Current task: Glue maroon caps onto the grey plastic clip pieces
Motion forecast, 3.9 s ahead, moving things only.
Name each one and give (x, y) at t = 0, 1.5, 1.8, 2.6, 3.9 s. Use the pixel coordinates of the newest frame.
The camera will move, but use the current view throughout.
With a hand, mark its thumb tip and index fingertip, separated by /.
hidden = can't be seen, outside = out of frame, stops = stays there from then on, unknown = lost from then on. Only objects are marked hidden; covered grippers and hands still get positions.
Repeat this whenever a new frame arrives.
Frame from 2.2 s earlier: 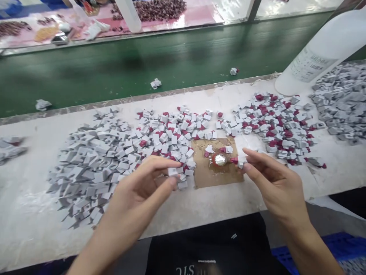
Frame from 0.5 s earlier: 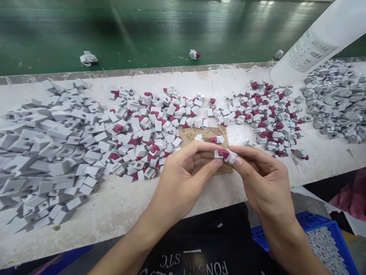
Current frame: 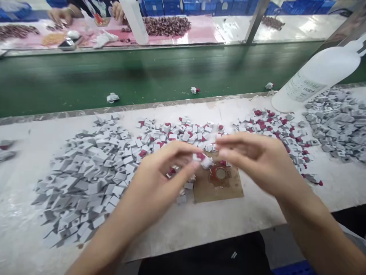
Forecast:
grey clip with maroon cap: (205, 160) (142, 100) stops
small grey plastic piece: (196, 157) (138, 101) stops
grey clip with maroon cap: (195, 90) hidden (240, 182) (231, 182) (237, 180)
small grey plastic piece: hidden hidden (199, 216) (216, 211) (228, 175)
left hand: (201, 157)/(203, 152) (87, 146)/(90, 147) (192, 217)/(201, 209) (211, 211)/(219, 208) (228, 178)/(235, 173)

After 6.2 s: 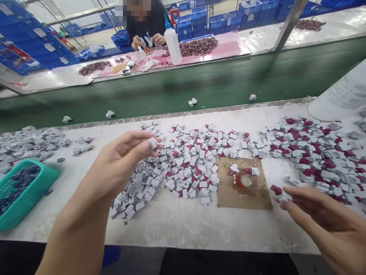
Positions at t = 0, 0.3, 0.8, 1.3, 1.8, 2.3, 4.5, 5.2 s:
grey clip with maroon cap: (281, 195) (269, 187) (259, 186) (274, 185) (281, 190) (275, 188) (200, 112) (200, 112)
small grey plastic piece: (153, 143) (200, 174) (230, 228) (245, 213) (263, 186) (265, 185) (198, 113) (198, 113)
grey clip with maroon cap: (252, 97) (252, 97) (252, 97) (252, 97) (252, 97) (252, 97) (290, 201) (266, 184)
left hand: (154, 140)/(155, 138) (203, 177)/(198, 164) (222, 232)/(234, 226) (246, 222)/(248, 210) (266, 187)/(262, 183) (274, 192)/(264, 186) (157, 142)/(154, 141) (238, 226)/(240, 231)
right hand: (283, 201)/(284, 190) (271, 191)/(267, 180) (261, 191)/(254, 183) (273, 187)/(272, 177) (276, 190)/(272, 181) (264, 190)/(261, 181) (291, 203)/(290, 192) (265, 187)/(264, 180)

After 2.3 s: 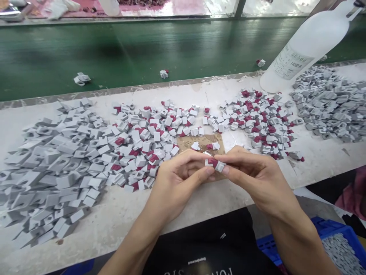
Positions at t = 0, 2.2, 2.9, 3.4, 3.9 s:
grey clip with maroon cap: (217, 164) (116, 71) stops
small grey plastic piece: (208, 163) (111, 72) stops
grey clip with maroon cap: (164, 74) (240, 171) (218, 161) (218, 163) (231, 162)
small grey plastic piece: hidden hidden (202, 203) (205, 203) (207, 163)
left hand: (224, 167)/(218, 162) (80, 131)/(79, 131) (201, 204)/(201, 210) (202, 202)/(211, 203) (213, 165)/(210, 161)
right hand: (217, 167)/(213, 158) (243, 172)/(242, 162) (221, 163)/(220, 156) (219, 164)/(217, 158) (232, 158)/(230, 150)

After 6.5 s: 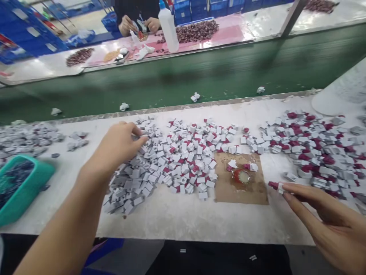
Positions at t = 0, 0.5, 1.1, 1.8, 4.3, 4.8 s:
grey clip with maroon cap: (277, 186) (254, 182) (279, 179) (265, 178) (196, 101) (196, 101)
small grey plastic piece: hidden (184, 157) (266, 173) (259, 174) (193, 103) (193, 103)
grey clip with maroon cap: (261, 90) (261, 90) (261, 90) (261, 90) (270, 183) (257, 180)
left hand: (147, 136)/(141, 139) (181, 160)/(169, 162) (266, 179)/(264, 172) (266, 182)/(264, 177) (161, 152)/(158, 157) (172, 151)/(168, 152)
right hand: (288, 196)/(288, 187) (261, 188)/(255, 183) (280, 181)/(281, 173) (266, 181)/(261, 177) (273, 191)/(273, 179) (257, 184)/(251, 177)

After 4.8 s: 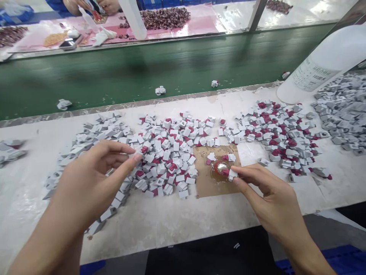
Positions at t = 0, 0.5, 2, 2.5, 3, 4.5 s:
grey clip with maroon cap: (230, 173) (244, 172) (193, 84) (67, 100) stops
small grey plastic piece: (137, 154) (224, 171) hidden (62, 102) stops
grey clip with maroon cap: (215, 83) (215, 83) (197, 104) hidden hidden (248, 169)
left hand: (139, 153)/(135, 155) (235, 174)/(231, 167) (196, 84)/(190, 83) (122, 127)/(125, 120) (115, 130)/(110, 134) (232, 169)/(226, 164)
right hand: (234, 176)/(228, 170) (248, 175)/(244, 164) (198, 105)/(195, 102) unknown

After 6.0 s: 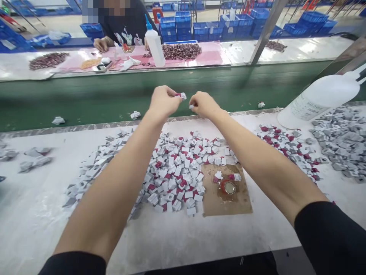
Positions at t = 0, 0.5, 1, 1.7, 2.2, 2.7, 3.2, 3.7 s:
grey clip with maroon cap: (182, 95) (204, 108) (197, 116) stops
grey clip with maroon cap: (192, 107) (251, 178) (266, 201) (250, 198) (245, 196) (256, 200) (251, 201) (229, 184)
small grey plastic piece: hidden hidden hidden (207, 211) (219, 229) (226, 209) (233, 195) (213, 180)
left hand: (181, 92)/(179, 98) (206, 112)/(201, 111) (131, 143)/(137, 141) (203, 216)/(204, 214) (212, 231)/(222, 240) (228, 213)/(231, 209) (240, 198)/(244, 195) (220, 185)/(221, 177)
right hand: (195, 109)/(189, 108) (250, 181)/(244, 177) (266, 208)/(265, 196) (248, 198)/(244, 193) (244, 196)/(242, 191) (251, 199)/(251, 192) (246, 199)/(245, 191) (224, 181)/(219, 173)

